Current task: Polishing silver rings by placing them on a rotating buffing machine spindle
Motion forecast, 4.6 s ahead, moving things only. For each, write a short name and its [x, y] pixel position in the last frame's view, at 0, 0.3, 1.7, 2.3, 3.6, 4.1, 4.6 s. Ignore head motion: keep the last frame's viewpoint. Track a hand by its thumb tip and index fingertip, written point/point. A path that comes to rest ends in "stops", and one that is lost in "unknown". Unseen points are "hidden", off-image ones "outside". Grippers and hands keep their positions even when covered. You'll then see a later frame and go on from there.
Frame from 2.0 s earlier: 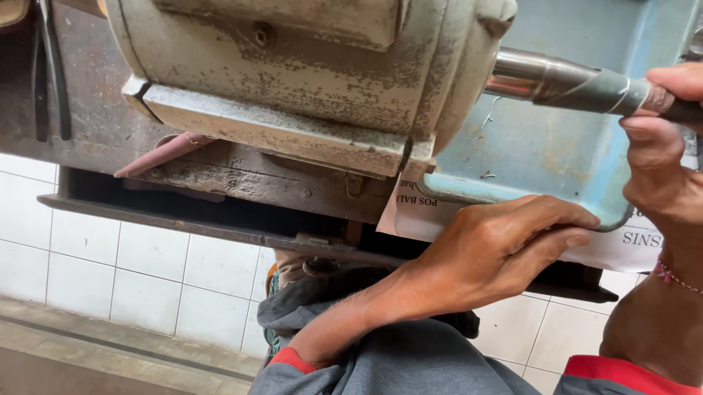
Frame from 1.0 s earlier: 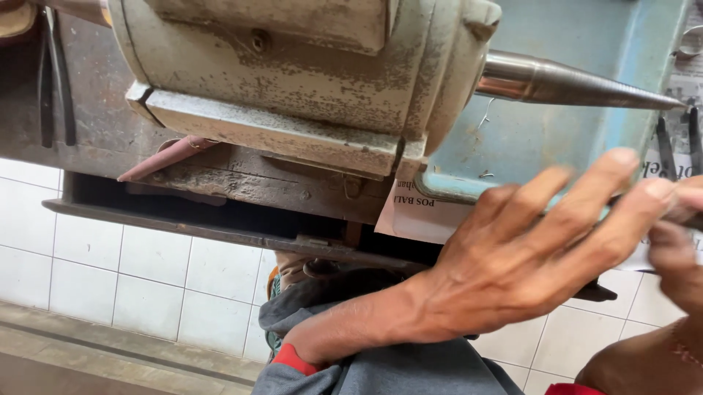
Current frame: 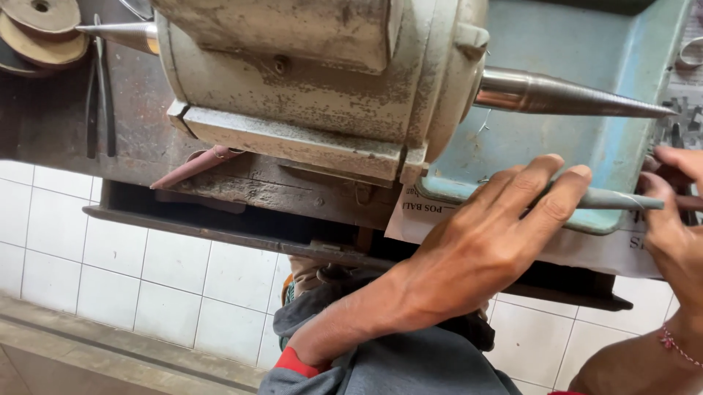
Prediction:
gray sandpaper cone: [615, 201] [620, 219] [690, 104] outside [676, 127] [668, 125] [659, 123]
left hand: [547, 205]/[580, 173] [573, 223]/[597, 192] [322, 22]/outside [299, 45]/[293, 23] [434, 272]/[430, 258] [486, 256]/[486, 244] [482, 248]/[482, 244]
right hand: [651, 172]/[659, 151] [661, 174]/[665, 141] outside/[698, 102] [671, 162]/[697, 124] [683, 136]/[686, 116] unknown

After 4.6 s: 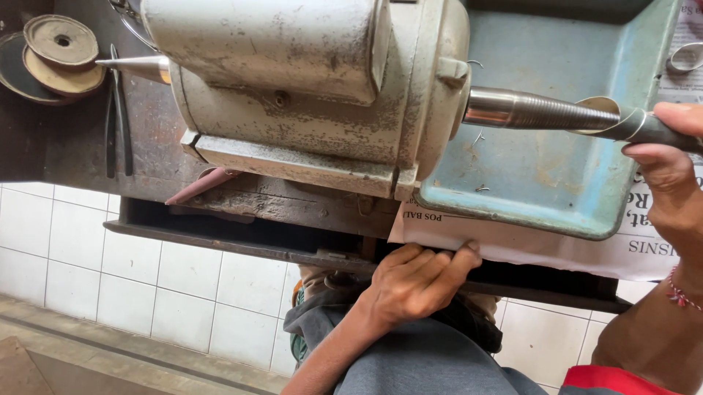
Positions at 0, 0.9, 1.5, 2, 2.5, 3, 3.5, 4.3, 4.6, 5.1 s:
gray sandpaper cone: [648, 127] [618, 117] [612, 113] [604, 109] [636, 112] [613, 112] stops
left hand: [473, 254]/[474, 250] [469, 258]/[473, 245] [543, 226]/[562, 178] [542, 164]/[555, 133] [562, 189]/[560, 132] [561, 164]/[569, 135] [555, 164]/[561, 131] [530, 203]/[504, 107] [525, 200]/[502, 102] [536, 189]/[516, 105]
right hand: [641, 144]/[645, 129] [624, 134]/[613, 131] [618, 130]/[610, 123] [608, 113]/[603, 104] [628, 123]/[648, 75] [616, 126]/[630, 87] [619, 116]/[607, 105] [617, 115]/[599, 126] [620, 114]/[601, 122] [616, 125]/[615, 91]

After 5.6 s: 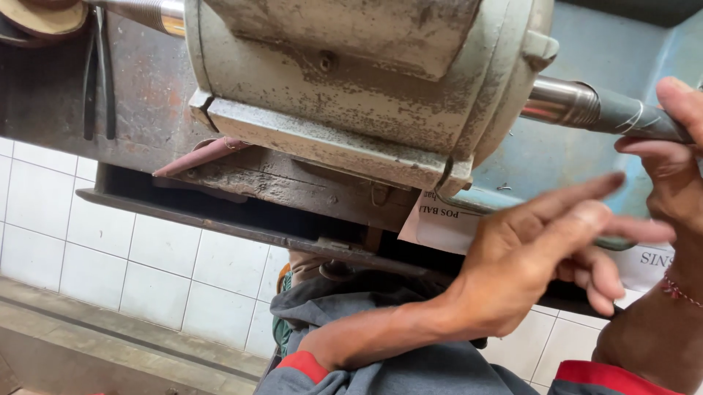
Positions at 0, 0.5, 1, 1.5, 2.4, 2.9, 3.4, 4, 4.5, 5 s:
left hand: [595, 214]/[628, 173] [603, 194]/[612, 138] [605, 194]/[619, 136] [604, 189]/[621, 135] [600, 186]/[621, 137] [597, 188]/[615, 137] [591, 186]/[613, 137] [591, 184]/[612, 136] [603, 187]/[622, 139] [607, 181]/[629, 142]
right hand: [655, 141]/[633, 153] [635, 132]/[634, 118] [658, 148]/[672, 99] [649, 142]/[637, 133] [646, 131]/[644, 115] [651, 138]/[635, 123] [646, 136]/[645, 105] [643, 132]/[634, 127] [650, 131]/[646, 104] [643, 136]/[657, 100]

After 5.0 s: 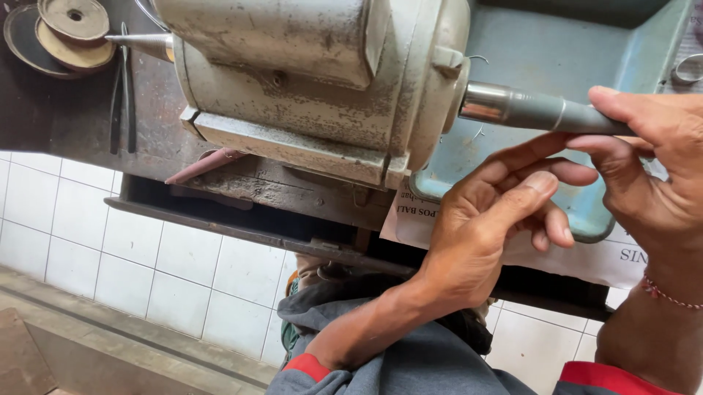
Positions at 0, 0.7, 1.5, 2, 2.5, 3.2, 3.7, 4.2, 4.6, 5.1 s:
light blue plastic tray: [544, 101] [544, 101] [544, 101] [544, 101] [544, 101] [544, 101] [544, 101] [560, 67] stops
left hand: [547, 175]/[573, 140] [527, 176]/[551, 140] [529, 181]/[554, 138] [522, 179]/[542, 137] [515, 171]/[533, 133] [519, 162]/[530, 115] [522, 157]/[531, 120] [498, 103]/[497, 107] [502, 101]/[525, 89] [505, 96]/[531, 98]
right hand: [594, 134]/[603, 100] [595, 133]/[612, 98] [599, 128]/[610, 103] [594, 127]/[605, 105] [594, 125]/[602, 108] [579, 127]/[602, 100] [571, 132]/[601, 97] [567, 129]/[593, 99] [558, 131]/[595, 98] [557, 135]/[568, 114]

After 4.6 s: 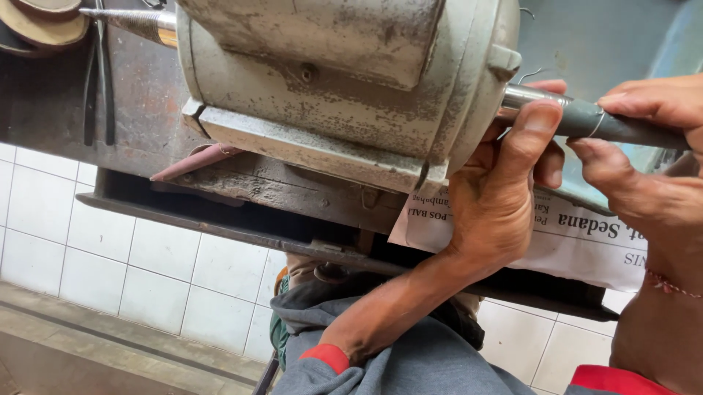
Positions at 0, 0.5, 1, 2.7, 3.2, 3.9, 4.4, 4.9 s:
dark metal tweezers: hidden hidden hidden [691, 172] [692, 195] [635, 231] [602, 181] [586, 173]
left hand: [542, 104]/[559, 91] [547, 99]/[569, 101] [527, 98]/[560, 97] [568, 100]/[576, 103] [567, 105]/[569, 100] [564, 111]/[582, 100] [560, 115]/[584, 89] [564, 113]/[590, 100]
right hand: [580, 135]/[623, 103] [577, 138]/[586, 117] [586, 132]/[586, 118] [602, 137]/[627, 101] [677, 207]/[694, 202] [646, 209]/[647, 195] [602, 157]/[589, 186] [578, 159]/[573, 196]

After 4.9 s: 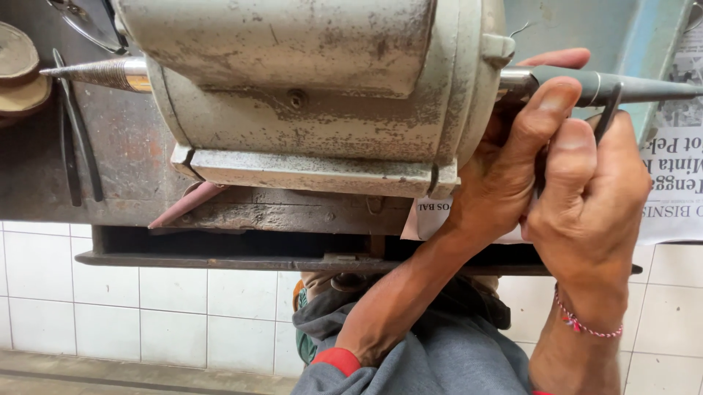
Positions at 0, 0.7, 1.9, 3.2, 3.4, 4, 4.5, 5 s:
dark metal tweezers: [593, 137] [608, 146] [605, 139] [608, 143] [603, 142] [602, 136] [609, 140] [603, 140]
left hand: [568, 83]/[589, 64] [561, 96]/[575, 55] [564, 94]/[575, 53] [573, 88]/[591, 53] [571, 92]/[587, 55] [582, 91]/[588, 65] [573, 91]/[581, 49] [574, 94]/[583, 58]
right hand: [583, 125]/[583, 162] [598, 122]/[598, 156] [595, 121]/[587, 148] [601, 123]/[585, 128] [595, 123]/[577, 133] [592, 126]/[588, 96] [604, 122]/[584, 129] [596, 124]/[574, 141]

